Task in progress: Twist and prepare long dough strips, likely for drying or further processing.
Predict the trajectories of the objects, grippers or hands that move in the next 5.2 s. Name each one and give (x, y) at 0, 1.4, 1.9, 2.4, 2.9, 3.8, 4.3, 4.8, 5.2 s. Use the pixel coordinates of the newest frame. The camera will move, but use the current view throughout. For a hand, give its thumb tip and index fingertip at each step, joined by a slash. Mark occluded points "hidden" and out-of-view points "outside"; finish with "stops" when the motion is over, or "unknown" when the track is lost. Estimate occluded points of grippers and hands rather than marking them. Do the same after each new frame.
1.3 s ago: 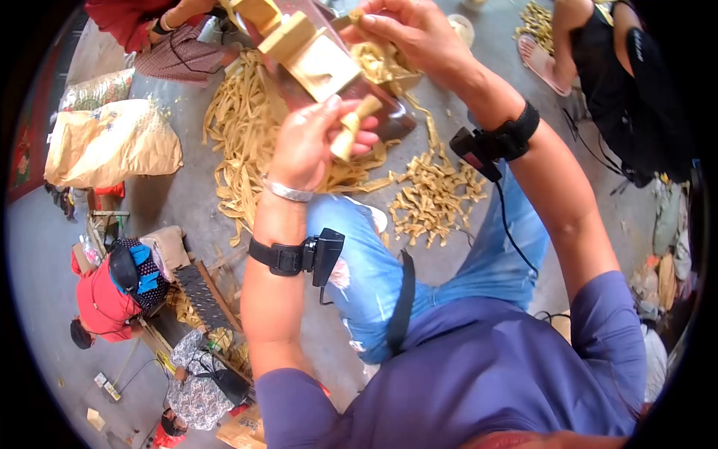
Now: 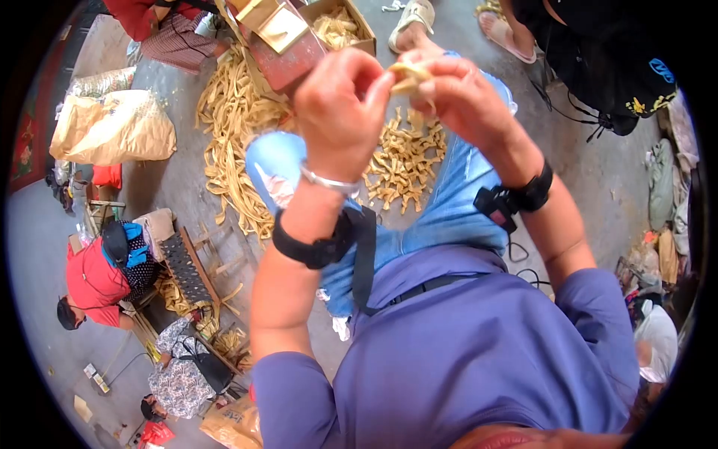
long pale yellow dough strip: (408, 75) (268, 16) outside (383, 81) (390, 95) (388, 95) (346, 82) (313, 63) (299, 50)
left hand: (383, 82)/(376, 72) (253, 25)/(257, 24) (310, 41)/(337, 54) (355, 49)/(365, 51) (378, 68)/(369, 51) (382, 98)/(369, 82) (363, 76)/(360, 67) (294, 76)/(288, 80) (293, 54)/(297, 46)
right hand: (420, 86)/(400, 77) (280, 6)/(283, 4) outside (410, 90)/(401, 78) (400, 94)/(397, 91) (403, 105)/(380, 92) (373, 83)/(369, 79) (335, 49)/(335, 45) (307, 46)/(304, 41)

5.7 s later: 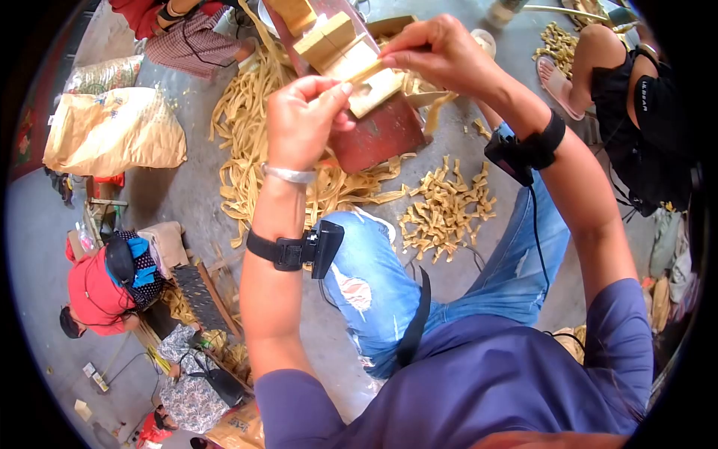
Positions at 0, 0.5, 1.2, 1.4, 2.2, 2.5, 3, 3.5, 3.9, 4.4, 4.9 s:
long pale yellow dough strip: (366, 71) (416, 24) (532, 235) (523, 262) (528, 269) (520, 270) (518, 275) (503, 281) (472, 269) (449, 213) (364, 78)
left hand: (345, 86)/(345, 85) (350, 111)/(375, 119) (528, 253)/(528, 234) (540, 272)/(550, 264) (516, 265)/(512, 260) (512, 280)/(510, 264) (517, 290)/(523, 275) (505, 286)/(487, 292) (433, 258)/(431, 263) (456, 222)/(448, 206) (347, 85)/(347, 81)
right hand: (385, 59)/(382, 52) (425, 19)/(417, 24) (552, 230)/(557, 209) (526, 240)/(523, 228) (532, 270)/(553, 224) (520, 271)/(550, 226) (530, 276)/(533, 225) (506, 292)/(519, 270) (508, 278)/(506, 269) (472, 214)/(467, 201) (384, 69)/(383, 59)

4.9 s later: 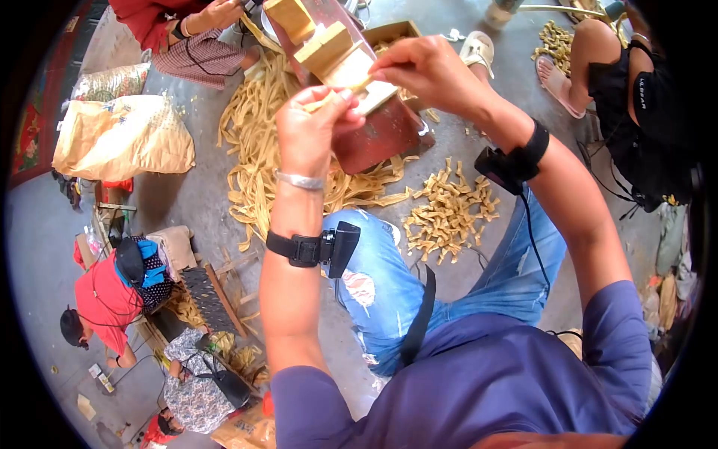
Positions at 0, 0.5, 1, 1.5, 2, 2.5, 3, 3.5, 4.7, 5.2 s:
long pale yellow dough strip: (359, 84) (404, 23) (496, 208) (525, 258) (532, 256) (512, 268) (491, 265) (470, 215) (336, 98) hidden
left hand: (344, 92)/(344, 87) (333, 102)/(371, 113) (475, 189)/(482, 171) (524, 266)/(535, 259) (520, 265)/(523, 260) (503, 269)/(497, 260) (473, 257)/(469, 238) (438, 230)/(438, 224) (324, 91)/(334, 89) (423, 187)/(424, 176)
right hand: (377, 75)/(376, 66) (408, 24)/(393, 26) (524, 249)/(513, 235) (534, 234)/(529, 230) (537, 264)/(526, 252) (522, 280)/(513, 253) (514, 264)/(511, 258) (519, 220)/(529, 179) (386, 43)/(384, 41) (459, 136)/(453, 129)

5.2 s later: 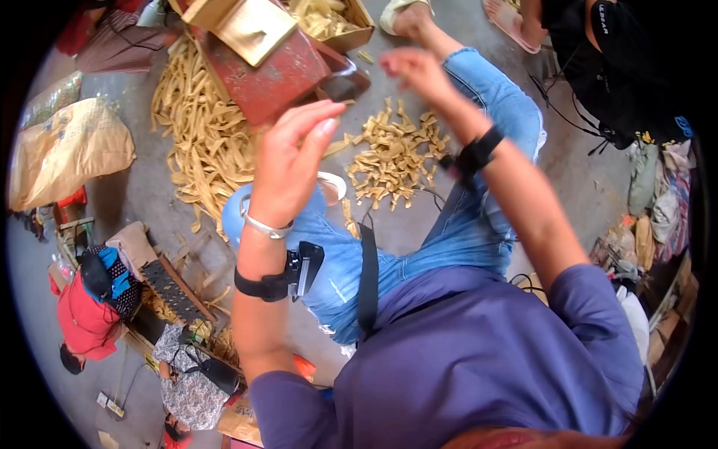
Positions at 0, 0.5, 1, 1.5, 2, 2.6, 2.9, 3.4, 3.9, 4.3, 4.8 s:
long pale yellow dough strip: hidden hidden hidden (169, 189) (74, 278) (370, 296) (495, 313) (439, 283) (455, 286) (445, 273) (454, 255)
left hand: (329, 122)/(333, 110) (186, 154)/(193, 138) (264, 152)/(261, 143) (167, 205)/(172, 202) (138, 308)/(123, 281) (309, 319)/(316, 291) (472, 302)/(467, 292) (427, 266)/(441, 256) (443, 288)/(448, 247) (435, 251)/(424, 237) (445, 258)/(447, 242)
right hand: (387, 67)/(380, 61) (419, 98)/(426, 87) (428, 84)/(437, 80) (315, 152)/(316, 146) (75, 319)/(81, 317) (430, 294)/(444, 267) (544, 304)/(540, 317) (478, 270)/(469, 296) (485, 266)/(483, 280) (470, 295)/(472, 289) (460, 270)/(463, 260)

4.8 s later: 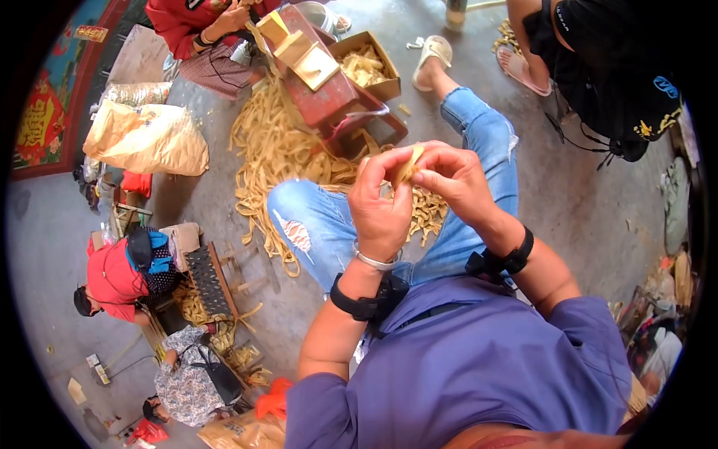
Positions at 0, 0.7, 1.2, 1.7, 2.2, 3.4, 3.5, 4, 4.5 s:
long pale yellow dough strip: (408, 166) (391, 158) (385, 165) (368, 152) (355, 153) (312, 98) (313, 86) (299, 55) (331, 35)
left hand: (406, 176)/(398, 150) (370, 153)/(378, 152) (391, 171)/(380, 151) (374, 165)/(365, 143) (354, 152)/(347, 147) (313, 94)/(313, 99) (307, 83)/(309, 86) (288, 62)/(293, 62) (336, 87)/(354, 99)
right hand: (415, 179)/(417, 173) (405, 172)/(403, 134) (398, 167)/(398, 158) (393, 156)/(383, 142) (377, 150)/(379, 145) (335, 98)/(339, 94) (324, 86)/(328, 84) (311, 46)/(312, 45) (331, 34)/(329, 36)

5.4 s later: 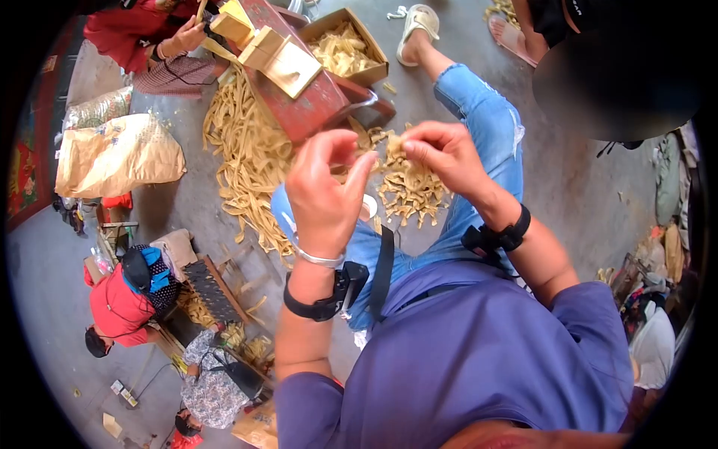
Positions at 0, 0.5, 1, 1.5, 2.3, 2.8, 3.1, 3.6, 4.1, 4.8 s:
long pale yellow dough strip: (394, 144) (396, 169) (416, 192) (401, 188) (366, 190) (285, 83) (271, 62) (311, 97) (382, 178) (386, 219)
left hand: (372, 153)/(357, 139) (395, 183)/(389, 175) (402, 201)/(394, 206) (400, 206)/(397, 190) (388, 201)/(383, 169) (281, 94)/(276, 84) (264, 73)/(270, 73) (292, 109)/(307, 98) (368, 196)/(373, 216) (356, 211)/(364, 239)
right hand: (405, 144)/(399, 144) (408, 162)/(407, 157) (424, 209)/(414, 197) (412, 189)/(405, 169) (384, 195)/(382, 185) (308, 70)/(301, 63) (280, 43)/(278, 42) (315, 102)/(308, 89) (381, 164)/(376, 172) (403, 217)/(399, 213)

